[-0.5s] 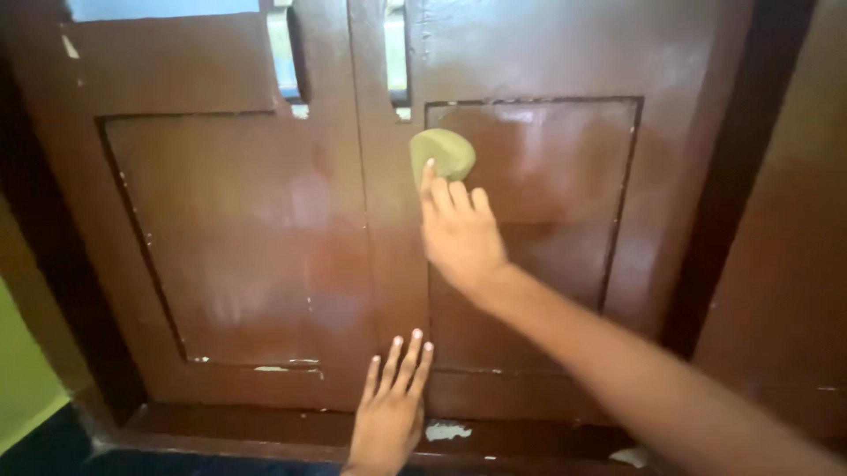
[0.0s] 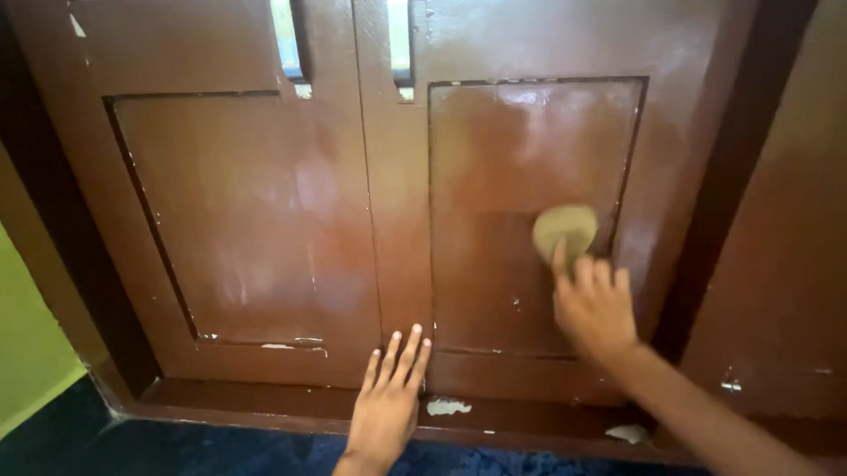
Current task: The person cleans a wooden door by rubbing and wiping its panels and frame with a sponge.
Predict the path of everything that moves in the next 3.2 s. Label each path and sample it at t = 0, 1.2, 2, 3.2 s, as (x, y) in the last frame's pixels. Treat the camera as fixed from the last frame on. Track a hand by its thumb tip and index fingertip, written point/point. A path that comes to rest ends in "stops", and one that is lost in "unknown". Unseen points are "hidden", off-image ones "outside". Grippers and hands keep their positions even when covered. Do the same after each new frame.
olive green sponge: (565, 234) (531, 317) (615, 334) outside
left hand: (403, 392)/(423, 338) (415, 407)/(428, 345) (414, 412)/(424, 347) (409, 412)/(422, 359)
right hand: (570, 288)/(566, 242) (581, 325)/(565, 317) (586, 358)/(618, 330) (677, 56)/(733, 1)

